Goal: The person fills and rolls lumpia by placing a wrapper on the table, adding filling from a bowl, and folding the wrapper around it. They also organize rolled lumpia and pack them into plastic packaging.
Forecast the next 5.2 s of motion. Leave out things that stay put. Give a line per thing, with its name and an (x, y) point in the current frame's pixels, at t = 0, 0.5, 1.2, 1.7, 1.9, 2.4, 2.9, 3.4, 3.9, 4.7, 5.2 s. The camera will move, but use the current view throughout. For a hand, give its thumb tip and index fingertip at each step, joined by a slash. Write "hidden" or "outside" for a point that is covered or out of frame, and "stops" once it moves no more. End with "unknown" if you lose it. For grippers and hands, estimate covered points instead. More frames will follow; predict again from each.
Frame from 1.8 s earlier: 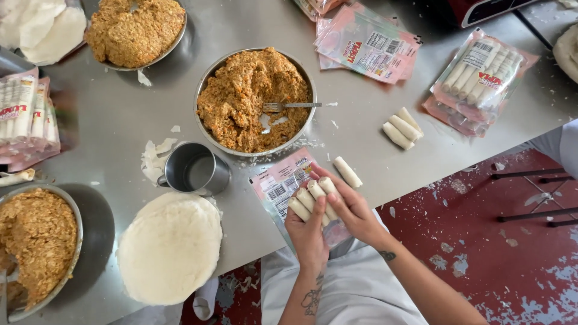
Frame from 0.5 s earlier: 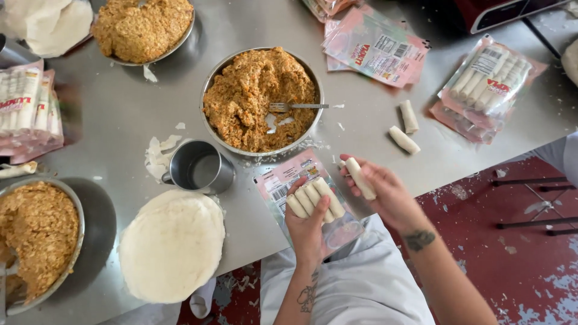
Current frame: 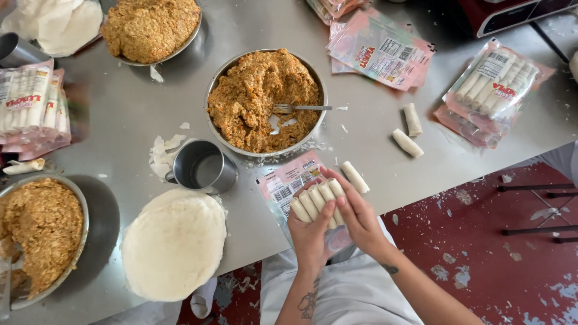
bunch of rolled lumpia: (317, 203) (314, 210) (307, 209) (313, 211) (319, 214) (324, 202) (360, 294) (370, 260) (373, 249) (368, 237) (345, 226)
pink printed lumpia bag: (303, 199) (303, 199) (303, 199) (303, 199) (303, 199) (303, 199) (313, 202) (313, 203) (317, 201) (316, 202) (307, 209)
single rolled lumpia: (413, 119) (412, 112) (349, 191) (337, 203) hidden hidden hidden hidden hidden hidden hidden
left hand: (332, 201)/(311, 185) (322, 205)/(309, 195) (317, 206)/(302, 189) (325, 207)/(317, 202) (327, 211)/(323, 205) (300, 221)/(285, 186) (323, 252)/(330, 253) (332, 250)/(336, 234) (342, 254)/(348, 247) (355, 239)/(357, 238) (362, 226)/(364, 218)
right hand: (337, 197)/(327, 167) (404, 110)/(420, 101) (342, 185)/(330, 162) (333, 207)/(320, 166) (346, 197)/(321, 172) (326, 232)/(348, 173) (372, 322)/(353, 259) (376, 295)/(369, 237) (371, 277)/(380, 225) (363, 270)/(377, 224) (368, 255)/(375, 215)

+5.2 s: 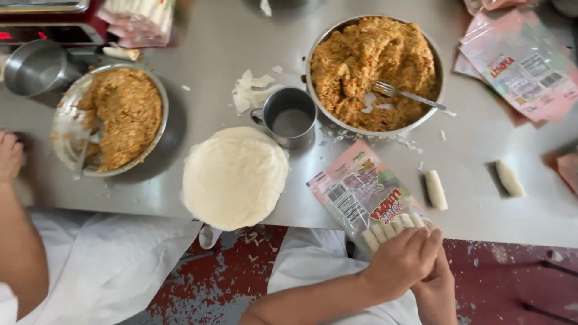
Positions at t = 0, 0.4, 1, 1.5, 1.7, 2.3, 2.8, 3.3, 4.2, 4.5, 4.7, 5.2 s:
bunch of rolled lumpia: (393, 231) (399, 223) (390, 216) (386, 211) (379, 210) (379, 196) (379, 180) (375, 176) (356, 190) (349, 186) (348, 184) (353, 181)
pink printed lumpia bag: (368, 199) (386, 193) (381, 192) (383, 192) (374, 197) (378, 198) (378, 195) (378, 193) (365, 200) (361, 198) (360, 197) (364, 201)
left hand: (432, 241)/(439, 234) (418, 249)/(416, 257) (393, 260)/(358, 217) (379, 258)/(382, 249) (388, 262)/(391, 254) (409, 268)/(414, 261) (391, 267)/(402, 252) (378, 264)/(388, 250) (400, 250)/(394, 230) (403, 241)/(400, 241) (397, 241)/(400, 246) (354, 232)/(377, 215)
right hand: (406, 268)/(431, 234) (415, 245)/(422, 219) (383, 240)/(402, 207) (373, 234)/(388, 216) (368, 225)/(397, 202) (354, 214)/(372, 190) (364, 201)/(371, 184) (363, 195)/(365, 176) (376, 240)/(374, 240) (368, 239)/(367, 230) (363, 223)/(362, 208) (435, 258)/(429, 232)

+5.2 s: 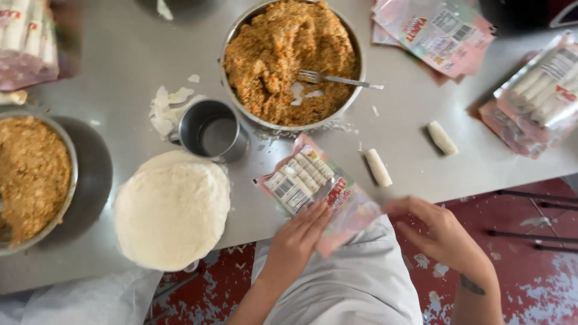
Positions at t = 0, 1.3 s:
pink printed lumpia bag: (318, 194) (534, 87)
left hand: (313, 230)/(330, 208) (198, 242)/(197, 235)
right hand: (395, 232)/(383, 209) (390, 159)/(390, 143)

